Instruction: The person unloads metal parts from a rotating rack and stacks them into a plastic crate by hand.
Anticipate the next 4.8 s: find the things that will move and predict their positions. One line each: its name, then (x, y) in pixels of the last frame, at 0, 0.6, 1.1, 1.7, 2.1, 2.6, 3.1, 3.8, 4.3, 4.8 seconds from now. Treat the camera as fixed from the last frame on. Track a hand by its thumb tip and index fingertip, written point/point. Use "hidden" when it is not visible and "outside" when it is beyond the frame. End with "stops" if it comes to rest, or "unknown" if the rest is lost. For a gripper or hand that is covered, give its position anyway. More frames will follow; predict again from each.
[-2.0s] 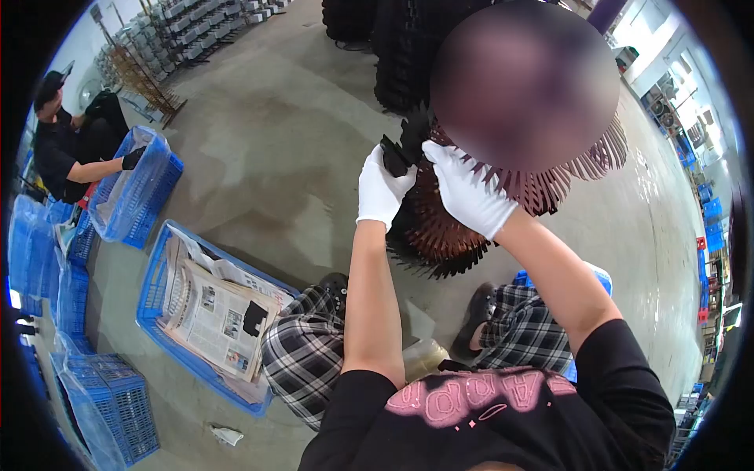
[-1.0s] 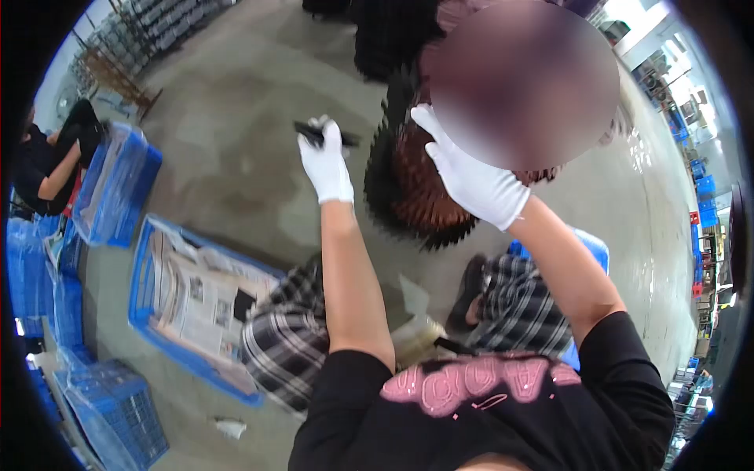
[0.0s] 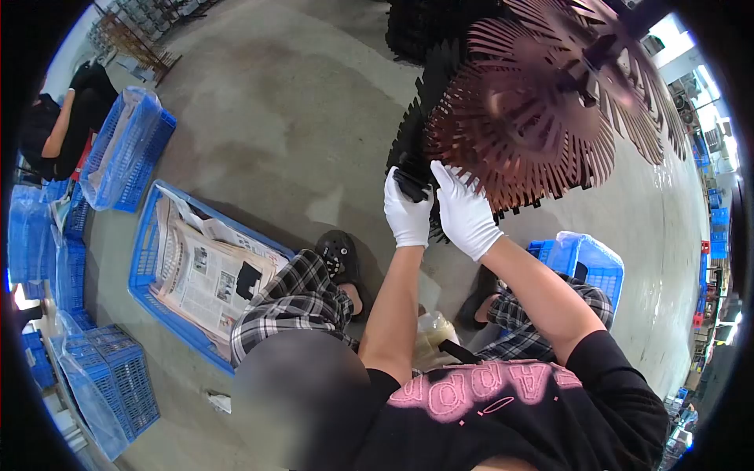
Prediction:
stack of black metal plates: (410, 185) (414, 180) (415, 178) (406, 174) (409, 170) (394, 170) (407, 157) (406, 150) (402, 147) (406, 138)
tiered copper-colored spoked rack: (518, 118) (521, 116) (536, 103) (544, 101) (547, 94) (530, 114) (534, 117) (535, 113) (532, 113) (528, 116)
left hand: (425, 190)/(395, 171) (429, 186)/(399, 166) (430, 187)/(403, 164) (424, 180)/(399, 159) (424, 177)/(398, 155) (409, 177)/(383, 158) (422, 168)/(398, 145) (420, 161)/(397, 140) (418, 158)/(397, 141) (418, 152)/(399, 129)
right hand: (447, 198)/(444, 167) (446, 194)/(439, 163) (452, 198)/(450, 173) (447, 196)/(445, 169) (444, 189)/(440, 163) (446, 194)/(439, 168) (454, 182)/(441, 160) (436, 167)/(434, 141) (433, 162)/(443, 140) (435, 152)/(435, 125)

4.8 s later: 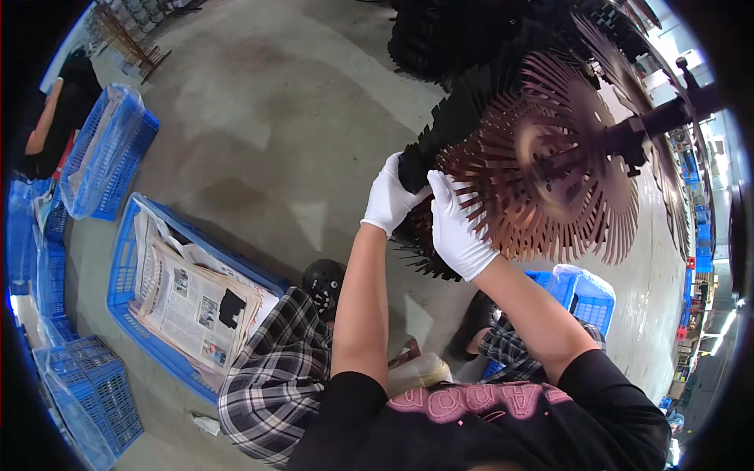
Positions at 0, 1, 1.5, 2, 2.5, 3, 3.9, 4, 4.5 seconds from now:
stack of black metal plates: (412, 171) (405, 173) (414, 163) (418, 160) (379, 165) (446, 278) (615, 415) (619, 411) (630, 370)
tiered copper-colored spoked rack: (554, 165) (560, 164) (564, 160) (567, 160) (556, 153) (623, 266) stops
left hand: (425, 189)/(404, 160) (418, 191)/(403, 161) (421, 182)/(408, 147) (429, 180)/(417, 147) (388, 166)/(377, 153) (436, 269)/(448, 245) (623, 454)/(656, 369) (630, 438)/(658, 385) (647, 354)/(641, 345)
right hand: (447, 193)/(451, 165) (448, 188)/(469, 174) (447, 182)/(470, 167) (445, 171)/(471, 165) (435, 209)/(460, 198) (539, 385)/(533, 354) (611, 396)/(601, 389) (613, 392)/(606, 383) (620, 382)/(630, 362)

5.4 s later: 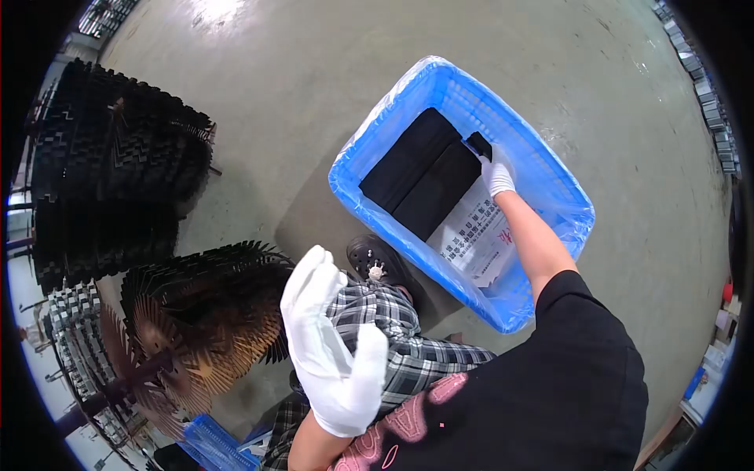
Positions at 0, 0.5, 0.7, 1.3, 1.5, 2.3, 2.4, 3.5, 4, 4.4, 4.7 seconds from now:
tiered copper-colored spoked rack: (194, 341) (194, 341) (194, 341) (194, 341) (194, 341) (194, 341) (194, 341) (194, 341) (194, 341) (142, 360) (138, 353)
left hand: (367, 333)/(319, 264) (388, 332)/(371, 261) (386, 331)/(374, 266) (380, 337)/(390, 266) unknown
right hand: (481, 159)/(487, 149) (476, 158)/(479, 143) (485, 163)/(492, 153) (490, 156)/(482, 159) (491, 159)/(483, 161) (494, 154)/(481, 157) (503, 158)/(488, 160) (450, 188)/(438, 180) unknown

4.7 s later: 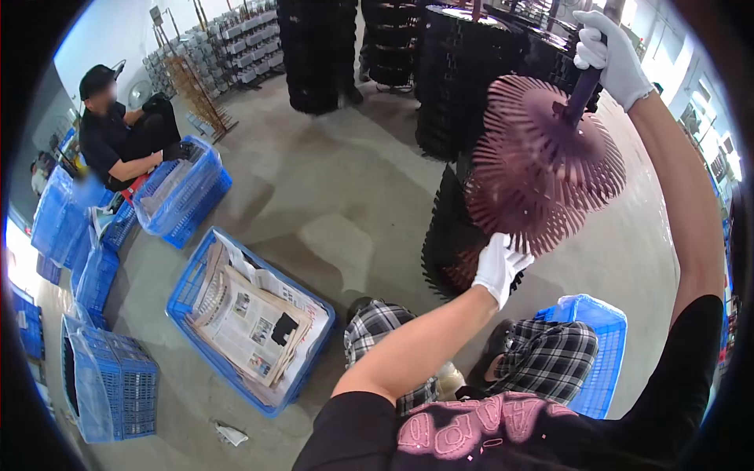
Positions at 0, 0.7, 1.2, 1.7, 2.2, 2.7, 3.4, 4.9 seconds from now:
second stack of black metal plates: hidden hidden hidden hidden hidden (479, 233) (470, 235) (465, 220)
left hand: (504, 242)/(511, 239) (535, 266)/(537, 272) (510, 242)/(516, 212) (583, 360)/(590, 353) (506, 272)/(490, 257) (491, 239)/(473, 234) (482, 238)/(454, 220) (478, 227)/(460, 214)
right hand: (584, 21)/(593, 35) (669, 203)/(673, 175) (491, 389)/(496, 381) (596, 289)/(581, 273) (527, 278)/(530, 250) (522, 250)/(521, 240) (514, 247)/(509, 234) (507, 239)/(504, 220)

